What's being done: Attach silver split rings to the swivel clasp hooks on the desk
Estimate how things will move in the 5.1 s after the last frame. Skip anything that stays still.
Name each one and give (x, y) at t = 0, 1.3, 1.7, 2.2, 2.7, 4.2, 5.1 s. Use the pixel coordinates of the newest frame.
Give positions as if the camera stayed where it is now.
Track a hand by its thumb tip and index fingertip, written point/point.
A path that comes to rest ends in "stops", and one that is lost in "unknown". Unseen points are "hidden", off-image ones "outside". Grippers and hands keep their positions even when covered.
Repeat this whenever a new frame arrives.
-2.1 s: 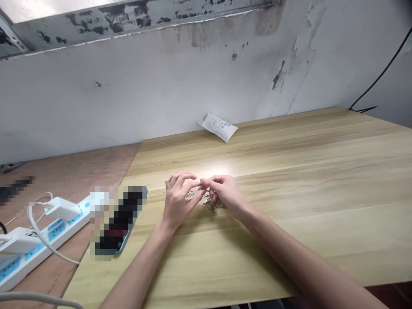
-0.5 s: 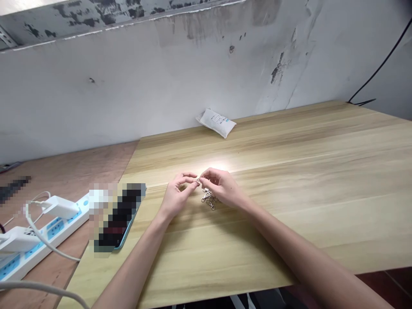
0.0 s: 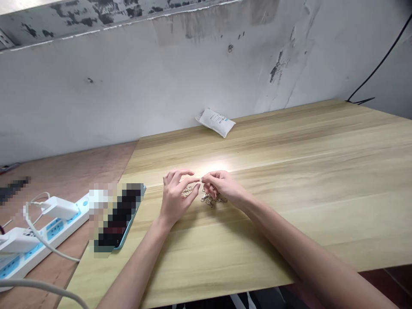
silver split ring: (200, 182) (199, 184) (192, 177) (195, 179) (195, 179) (196, 181) hidden
left hand: (196, 184)/(199, 181) (198, 186)/(201, 188) (190, 179)/(191, 181) (192, 181)/(193, 183) (192, 182)/(193, 184) (193, 183)/(194, 186) (182, 190)/(183, 192)
right hand: (201, 179)/(205, 188) (202, 181)/(203, 186) (198, 182)/(194, 185) (200, 184)/(199, 186) (204, 180)/(199, 181) (204, 181)/(204, 187) (211, 179)/(207, 179)

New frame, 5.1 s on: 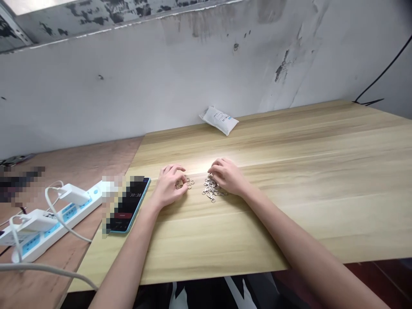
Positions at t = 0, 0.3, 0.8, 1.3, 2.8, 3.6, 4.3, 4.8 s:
left hand: (185, 183)/(185, 185) (195, 188)/(191, 171) (194, 174)/(197, 165) (191, 172)/(195, 166) (190, 174)/(193, 174) (189, 171)/(190, 174) (191, 171)/(192, 171) (194, 172)/(192, 172)
right hand: (212, 174)/(209, 174) (200, 198)/(200, 176) (199, 175)/(197, 165) (201, 168)/(197, 162) (205, 167)/(203, 170) (203, 166)/(203, 169) (202, 161)/(204, 164) (200, 164)/(202, 167)

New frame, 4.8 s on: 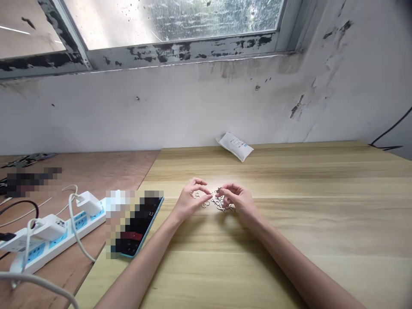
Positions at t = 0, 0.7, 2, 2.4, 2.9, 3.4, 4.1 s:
silver swivel clasp hook: (219, 191) (217, 194) (215, 200) (213, 203) (217, 200) (216, 219) (216, 232)
silver split ring: (212, 195) (213, 194) (213, 199) (212, 201) (215, 200) (214, 217) (212, 227)
right hand: (221, 188)/(221, 192) (217, 196)/(214, 194) (215, 199)/(217, 209) (212, 202)/(213, 215) (217, 199)/(220, 210) (219, 217)/(221, 224) (218, 204)/(220, 205)

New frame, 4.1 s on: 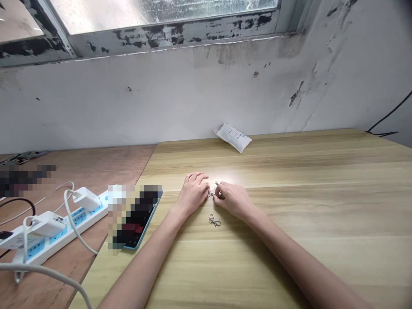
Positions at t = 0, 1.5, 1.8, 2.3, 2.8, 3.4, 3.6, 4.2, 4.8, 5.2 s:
silver split ring: hidden (213, 188) (213, 185) (217, 184) (214, 188) (214, 190) (209, 196) (209, 206) stops
left hand: (209, 188)/(209, 191) (212, 188)/(213, 192) (212, 185)/(214, 188) (217, 186)/(219, 187) (217, 188)/(217, 188) (213, 189)/(215, 192) (212, 189)/(212, 190) (209, 195)/(210, 195) (212, 191)/(211, 193) (212, 188)/(213, 188)
right hand: (217, 195)/(218, 197) (221, 194)/(222, 197) (215, 191)/(216, 189) (217, 186)/(217, 192) (214, 190)/(212, 198) (222, 187)/(225, 205) (221, 188)/(228, 197) (223, 198)/(224, 201) (220, 190)/(221, 191) (216, 186)/(219, 188)

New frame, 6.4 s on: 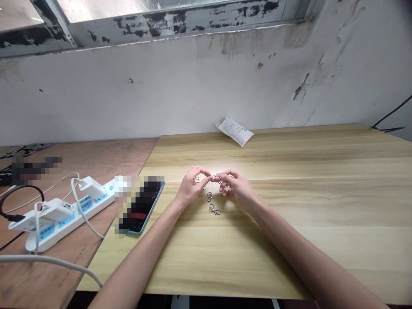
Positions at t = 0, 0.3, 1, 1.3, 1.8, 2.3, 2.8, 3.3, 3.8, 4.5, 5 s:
silver swivel clasp hook: (216, 177) (218, 174) (218, 176) (218, 177) (217, 178) (216, 178) (215, 181) (214, 181) (213, 181) (215, 194) (217, 209)
silver split ring: (212, 177) (211, 176) (213, 178) (214, 179) (213, 179) (214, 176) (213, 178) (212, 179) (210, 178) (213, 188) (214, 206)
left hand: (212, 178)/(211, 179) (211, 177)/(212, 177) (211, 180)/(212, 179) (210, 182)/(213, 181) (212, 182)/(214, 182) (212, 178)/(212, 179) (214, 179)/(213, 180) (215, 179)/(213, 180) (212, 175)/(211, 179) (209, 185)/(209, 188) (203, 186)/(204, 190)
right hand: (218, 175)/(222, 177) (220, 171)/(223, 175) (219, 172)/(223, 177) (218, 174)/(221, 179) (218, 174)/(221, 179) (217, 177)/(217, 172) (214, 183)/(209, 183) (214, 181)/(211, 188) (215, 183)/(212, 191) (216, 191)/(216, 201) (224, 188)/(226, 195)

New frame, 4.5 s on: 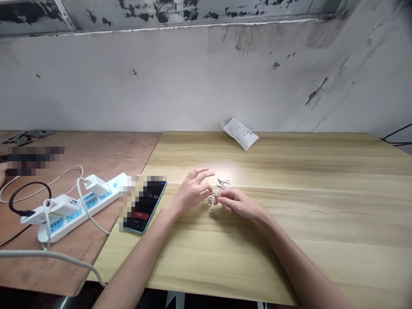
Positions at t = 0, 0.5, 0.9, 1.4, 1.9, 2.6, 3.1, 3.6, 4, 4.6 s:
silver swivel clasp hook: (216, 200) (216, 214) stops
silver split ring: (214, 195) (214, 211) stops
left hand: (211, 191)/(210, 193) (204, 189)/(205, 193) (208, 189)/(208, 191) (211, 187)/(214, 187) (210, 185)/(212, 186) (210, 185)/(213, 187) (212, 188)/(215, 189) (215, 188)/(217, 188) (216, 187)/(216, 188) (219, 190)/(218, 190)
right hand: (217, 198)/(216, 207) (225, 194)/(226, 200) (225, 193)/(226, 195) (220, 193)/(220, 195) (222, 186)/(220, 186) (221, 187)/(218, 188) (221, 187)/(217, 188) (219, 189)/(217, 184) (217, 189)/(216, 193) (217, 190)/(215, 192)

